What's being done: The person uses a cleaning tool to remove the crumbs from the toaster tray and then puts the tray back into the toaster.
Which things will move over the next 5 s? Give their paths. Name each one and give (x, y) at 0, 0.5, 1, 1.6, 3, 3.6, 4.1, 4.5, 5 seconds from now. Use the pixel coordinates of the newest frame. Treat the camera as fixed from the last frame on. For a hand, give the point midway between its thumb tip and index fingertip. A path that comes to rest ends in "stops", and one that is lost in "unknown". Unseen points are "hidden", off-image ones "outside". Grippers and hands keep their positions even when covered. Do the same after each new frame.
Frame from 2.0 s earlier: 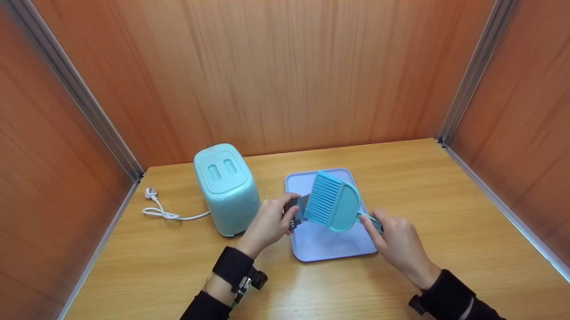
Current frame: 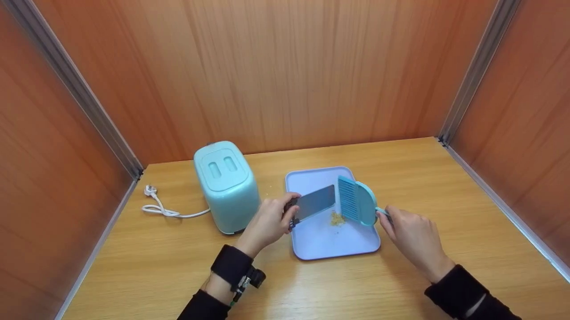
teal hand brush: (359, 202) (354, 200) (347, 210) (342, 221) (325, 242) (323, 242) (333, 239) (342, 231) (349, 228)
metal crumb tray: (313, 202) (313, 203) (311, 203) (311, 195) (325, 200) (326, 202) (326, 202) (327, 203) (320, 199)
right hand: (379, 219) (376, 219) (370, 224) (368, 231) (356, 249) (354, 250) (360, 247) (366, 242) (374, 240)

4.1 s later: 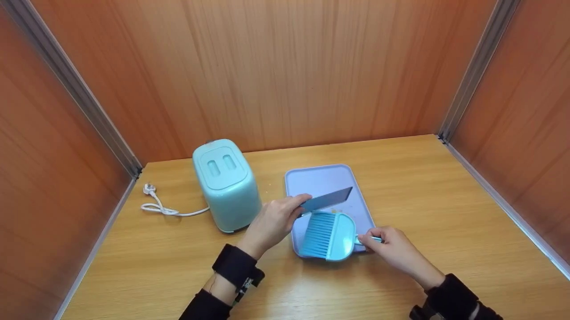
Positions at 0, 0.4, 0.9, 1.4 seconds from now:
teal hand brush: (332, 236) (341, 229) (349, 226) (333, 228)
right hand: (360, 244) (365, 240) (374, 238) (360, 240)

